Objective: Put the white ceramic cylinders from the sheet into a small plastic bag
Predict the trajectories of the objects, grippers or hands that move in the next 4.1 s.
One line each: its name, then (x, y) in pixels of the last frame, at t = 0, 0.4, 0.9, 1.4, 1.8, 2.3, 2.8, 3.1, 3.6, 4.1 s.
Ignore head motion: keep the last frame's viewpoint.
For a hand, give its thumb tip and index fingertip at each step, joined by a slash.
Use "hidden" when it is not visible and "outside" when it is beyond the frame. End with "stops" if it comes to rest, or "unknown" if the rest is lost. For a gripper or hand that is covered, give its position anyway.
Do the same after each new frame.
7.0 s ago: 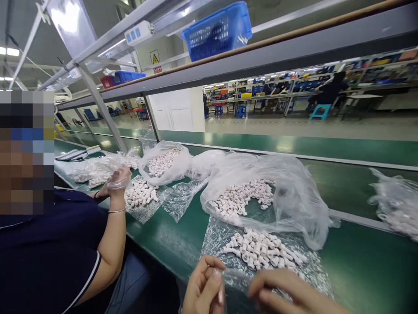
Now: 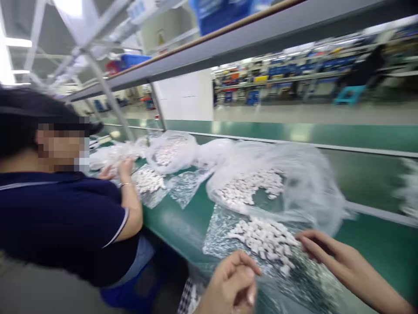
small clear plastic bag: (261, 297) (269, 293) (270, 291) (268, 293) (266, 293) (267, 294) (267, 296) (268, 296) (268, 299) (270, 300)
handful of white ceramic cylinders: hidden hidden (301, 244) (308, 252) (334, 249) (311, 261) (317, 256) (302, 268) (340, 261) (300, 279)
left hand: (257, 271)/(259, 273) (257, 259)/(260, 269) (257, 259)/(259, 268) (253, 259)/(256, 269) (253, 261)/(254, 269) (253, 261)/(256, 270) (251, 262)/(255, 271) (253, 262)/(255, 271) stops
right hand: (305, 242)/(302, 243) (302, 244)/(295, 242) (304, 241)/(302, 244) (294, 244)/(293, 240) (334, 230)/(316, 235) (293, 256)/(288, 248) (307, 243)/(307, 259) (287, 262)/(291, 263) (329, 238)/(317, 253) (291, 278)/(290, 272)

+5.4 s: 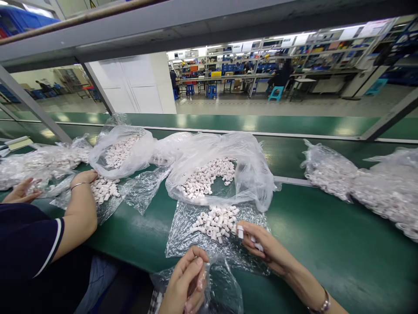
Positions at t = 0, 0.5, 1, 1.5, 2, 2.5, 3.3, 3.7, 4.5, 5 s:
small clear plastic bag: (217, 287) (209, 291) (202, 296) (208, 282) stops
handful of white ceramic cylinders: (251, 239) (222, 294) hidden hidden hidden hidden hidden hidden hidden hidden
handful of white ceramic cylinders: hidden hidden hidden (236, 229) (254, 219) (238, 223) (241, 226) (261, 220) (263, 220) (238, 228)
left hand: (203, 255)/(208, 261) (204, 260)/(210, 266) (190, 271)/(197, 277) (192, 259)/(199, 266) (194, 254)/(200, 263) stops
right hand: (239, 224)/(243, 239) (215, 290)/(215, 288) unknown

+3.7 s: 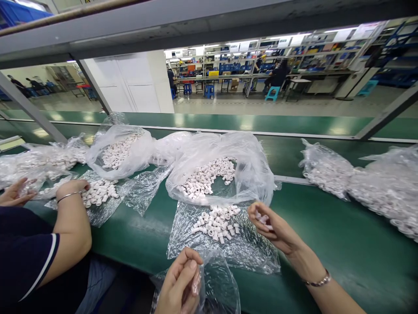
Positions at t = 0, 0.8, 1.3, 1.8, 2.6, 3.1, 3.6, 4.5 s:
small clear plastic bag: (213, 284) (214, 286) (214, 284) (215, 285) (215, 285) (212, 290) (206, 295) (214, 290)
handful of white ceramic cylinders: (263, 220) (265, 219) (239, 228) (255, 225) (234, 241) (237, 256) hidden hidden
left hand: (196, 257)/(203, 265) (197, 258)/(203, 266) (198, 257)/(203, 266) (199, 258)/(204, 266) (198, 257)/(204, 265) (195, 259)/(201, 266) (189, 275)/(193, 284) (189, 260)/(197, 269)
right hand: (257, 203)/(250, 214) (259, 207)/(252, 216) (233, 226)/(234, 227) (248, 211)/(242, 221) (228, 237)/(226, 236) (231, 253)/(227, 258) unknown

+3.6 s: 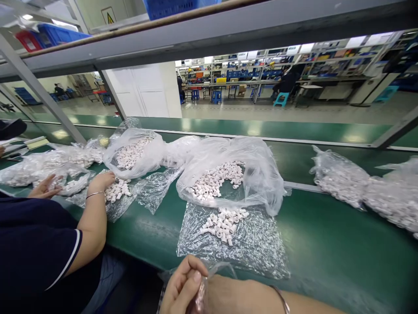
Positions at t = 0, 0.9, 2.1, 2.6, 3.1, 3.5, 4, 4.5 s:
small clear plastic bag: (219, 290) (226, 285) stops
handful of white ceramic cylinders: hidden (230, 239) (256, 228) (234, 237) (253, 231) (228, 239) (249, 230) (229, 234)
left hand: (202, 269)/(206, 279) (202, 256)/(209, 265) (200, 258)/(207, 267) (204, 258)/(210, 267) stops

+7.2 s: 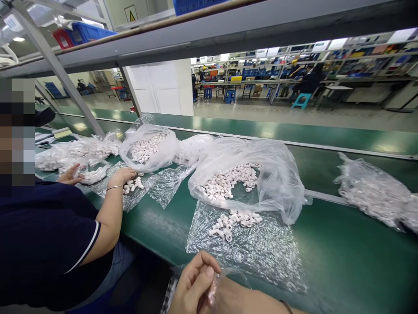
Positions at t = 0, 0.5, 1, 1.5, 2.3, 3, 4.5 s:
small clear plastic bag: (229, 292) (232, 285) (234, 283) (235, 283) (237, 284) stops
handful of white ceramic cylinders: hidden hidden hidden hidden (271, 230) (271, 230) (281, 224)
pile of white ceramic cylinders: (233, 222) (233, 222) (231, 222) (229, 224) (244, 228) stops
left hand: (214, 264)/(218, 273) (210, 256)/(216, 266) (211, 255)/(218, 264) (213, 255)/(219, 265) (215, 254)/(220, 264) stops
right hand: (199, 302)/outside (261, 214)/(258, 217) (251, 218)/(243, 209) (246, 230)/(237, 219) (274, 224)/(269, 225) (275, 235)/(269, 225) (282, 226)/(278, 226)

